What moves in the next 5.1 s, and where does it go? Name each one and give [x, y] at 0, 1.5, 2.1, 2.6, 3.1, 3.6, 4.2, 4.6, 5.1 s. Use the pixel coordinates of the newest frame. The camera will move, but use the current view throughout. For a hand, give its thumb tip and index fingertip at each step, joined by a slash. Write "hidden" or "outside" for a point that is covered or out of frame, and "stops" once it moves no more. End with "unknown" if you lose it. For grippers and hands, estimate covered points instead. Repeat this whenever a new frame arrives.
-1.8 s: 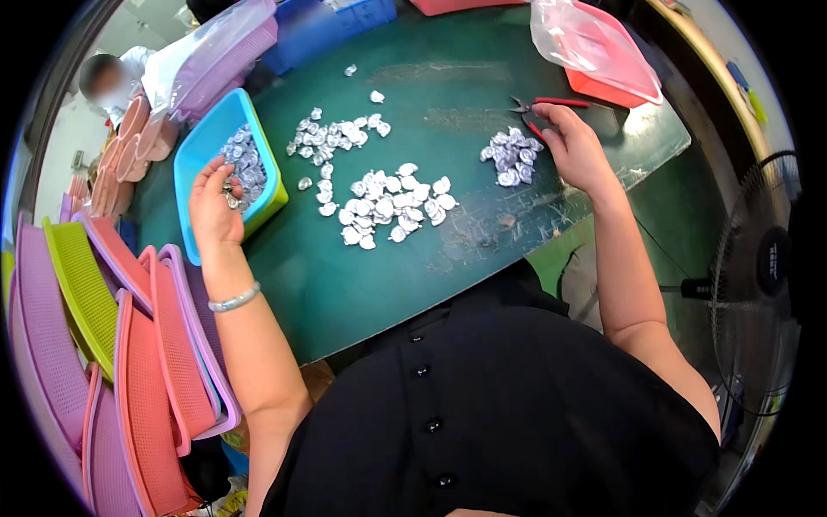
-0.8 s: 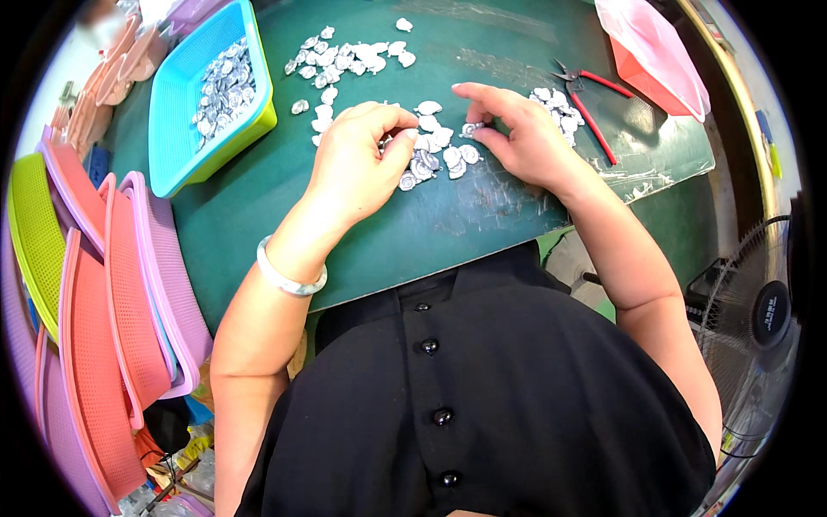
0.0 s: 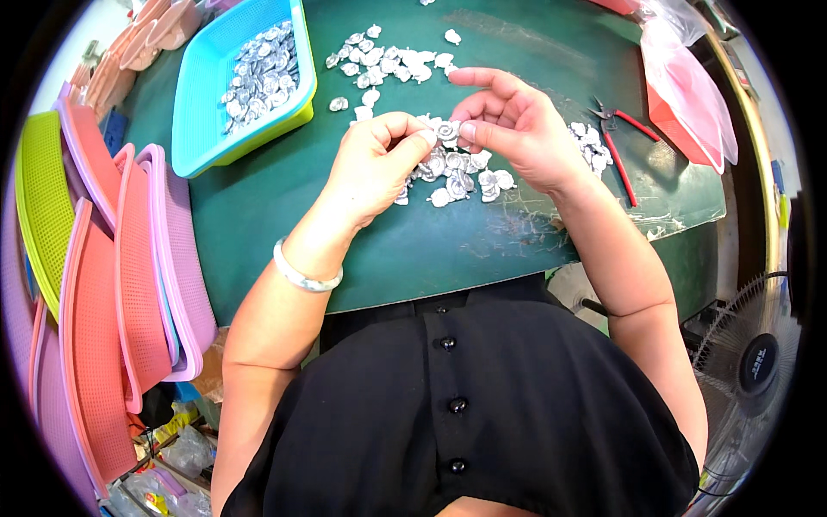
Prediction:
silver metal charm: [447, 131] [459, 129] [444, 136] [448, 138] [447, 139] [452, 140] [456, 147] [452, 137] hidden
left hand: [433, 134]/[436, 145] [428, 133]/[432, 129] [424, 129]/[428, 136] [427, 134]/[432, 146] [430, 136]/[431, 144] [438, 148]/[440, 153] [452, 162]/[449, 163] [445, 157]/[443, 154] [438, 149]/[434, 145]
right hand: [466, 129]/[452, 83] [472, 125]/[465, 84] [467, 134]/[453, 90] [467, 134]/[455, 94] [470, 133]/[455, 93] [471, 130]/[458, 88] [469, 140]/[454, 92] [472, 140]/[456, 84] [482, 136]/[462, 76]

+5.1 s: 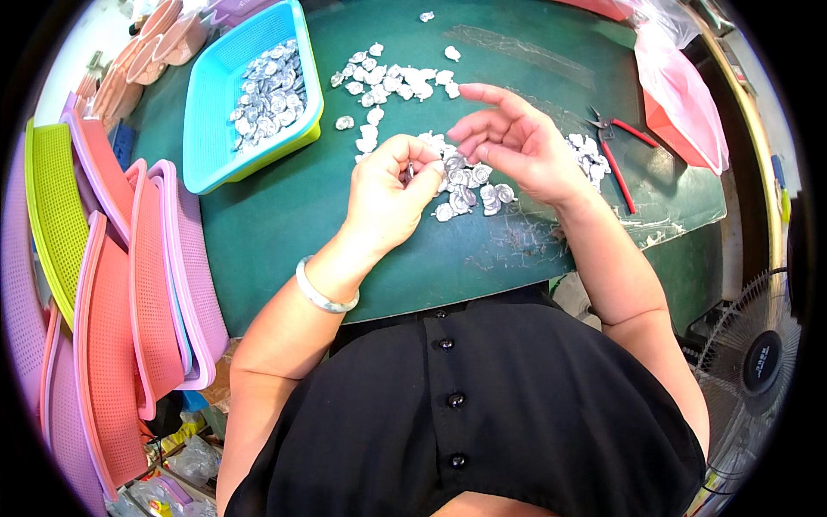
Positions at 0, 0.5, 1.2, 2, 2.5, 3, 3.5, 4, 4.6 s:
silver metal charm: [452, 53] [452, 53] [452, 53] [452, 53] [455, 64] [425, 144] stops
left hand: [441, 165]/[437, 162] [416, 152]/[425, 143] [451, 177]/[456, 173] [401, 144]/[409, 136] [404, 140]/[412, 134] [411, 139]/[415, 145] [409, 139]/[415, 146] [413, 143]/[416, 152] [413, 141]/[415, 145]
right hand: [483, 152]/[462, 94] [499, 174]/[465, 135] [491, 173]/[467, 132] outside [467, 68]/[454, 46] [443, 140]/[429, 114] [446, 140]/[432, 114] [447, 142]/[433, 100] [453, 135]/[437, 91]

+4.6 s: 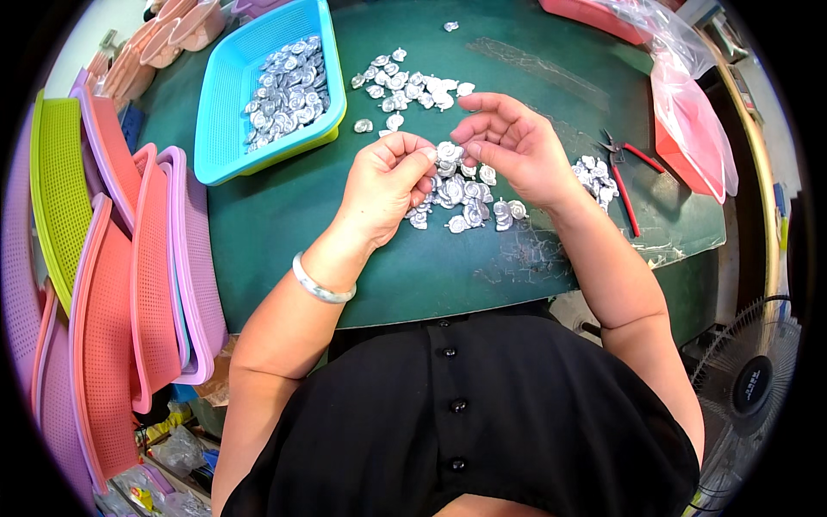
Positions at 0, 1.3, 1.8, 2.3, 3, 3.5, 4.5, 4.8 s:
silver metal charm: hidden [488, 174] [473, 157] [458, 167] [458, 160] [453, 162] hidden hidden
left hand: [433, 151]/[434, 155] [419, 155]/[430, 147] [437, 155]/[441, 158] [443, 162]/[445, 170] [443, 163]/[445, 165] [438, 158]/[445, 161] [406, 143]/[419, 139] [415, 148]/[429, 144]
right hand: [472, 149]/[460, 104] [502, 179]/[469, 138] [487, 154]/[469, 116] [479, 154]/[459, 126] [475, 161]/[461, 113] [474, 163]/[458, 118] [479, 161]/[460, 119] [481, 170]/[457, 131]

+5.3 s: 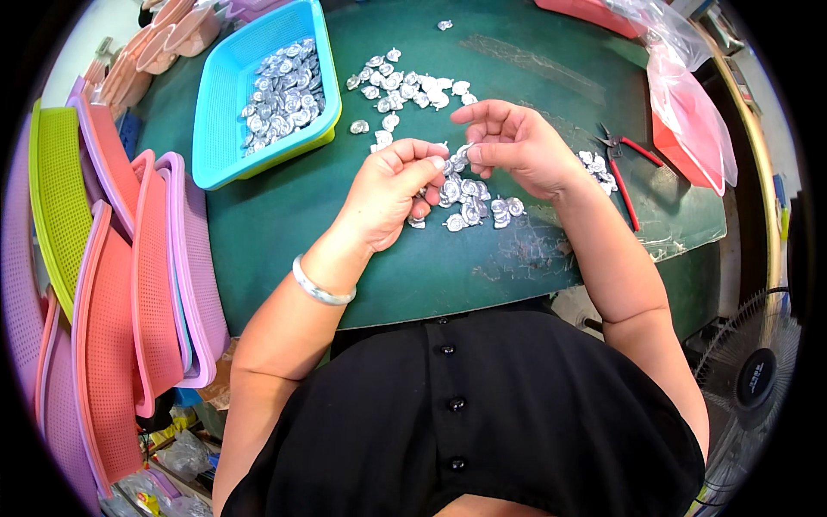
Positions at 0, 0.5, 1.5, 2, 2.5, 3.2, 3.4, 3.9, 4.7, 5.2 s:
handful of silver metal pieces: [420, 193] [418, 194] [400, 168] [406, 169] [421, 189] [416, 184] [415, 181] [419, 178] [398, 173] [413, 190]
silver metal charm: hidden hidden hidden [462, 163] [455, 162] [446, 161] [444, 162] [443, 159] hidden hidden
left hand: [438, 160]/[446, 159] [437, 159]/[442, 168] [438, 162]/[439, 162] [408, 145]/[418, 138] [439, 159]/[440, 158] [429, 152]/[434, 153] [430, 152]/[435, 151] [429, 151]/[438, 151] [406, 138]/[412, 139] [432, 151]/[435, 159]
right hand: [473, 153]/[455, 124] [472, 149]/[451, 126] [472, 158]/[455, 107] [474, 164]/[448, 130] [467, 165]/[448, 121] [463, 163]/[446, 129] [461, 167]/[446, 126] [459, 166]/[444, 122] [461, 149]/[436, 119] [466, 146]/[447, 111]

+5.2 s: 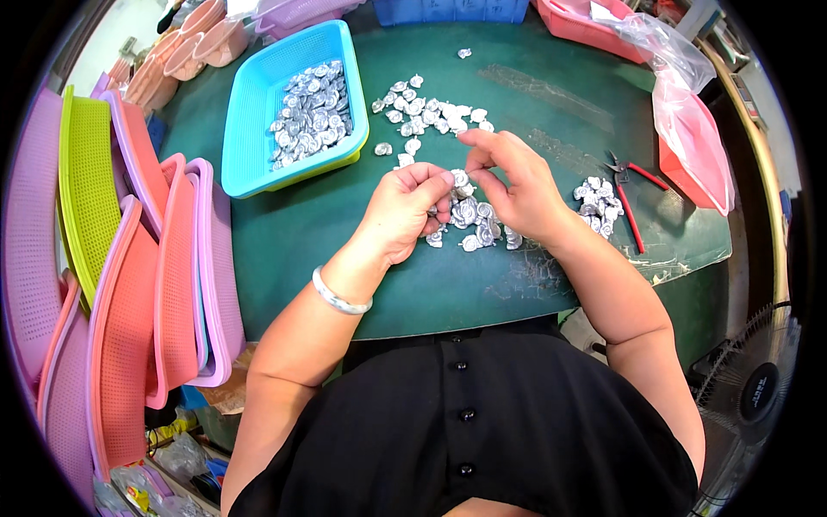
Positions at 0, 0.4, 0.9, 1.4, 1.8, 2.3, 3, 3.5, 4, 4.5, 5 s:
handful of silver metal pieces: [432, 211] [435, 208] [431, 202] [430, 200] [420, 192] [436, 209] [437, 207] [435, 203] [439, 205] [438, 200] [440, 194]
silver metal charm: [459, 178] [461, 179] [460, 177] [447, 179] [433, 179] hidden hidden hidden hidden hidden hidden
left hand: [451, 175]/[453, 183] [450, 177]/[455, 182] [442, 175]/[457, 164] [441, 173]/[451, 171] [423, 166]/[431, 159] [451, 177]/[450, 181] [449, 175]/[455, 174] [447, 173]/[454, 165] [446, 170]/[462, 169] [440, 171]/[454, 170] [435, 165]/[449, 164]
right hand: [482, 172]/[465, 138] [479, 175]/[470, 132] [481, 177]/[474, 124] [485, 186]/[464, 147] [481, 181]/[457, 148] [483, 174]/[468, 131] [483, 173]/[478, 122] [484, 172]/[483, 114] [485, 173]/[481, 118] [476, 200]/[458, 147] [478, 197]/[454, 149]

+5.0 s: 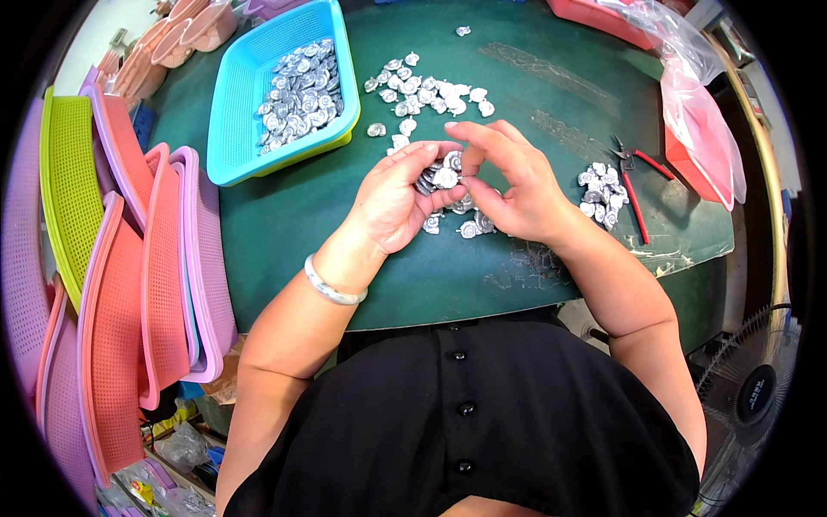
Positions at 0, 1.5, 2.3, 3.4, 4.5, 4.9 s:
silver metal charm: hidden hidden hidden [474, 188] [458, 169] [457, 170]
left hand: [432, 147]/[447, 146] [450, 166]/[459, 176] [449, 170]/[448, 158] [442, 175]/[446, 171] unknown
right hand: [477, 181]/[452, 130] [476, 169]/[470, 105] [483, 159]/[477, 99] [482, 191]/[455, 149] [480, 154]/[466, 116] [479, 162]/[464, 116]

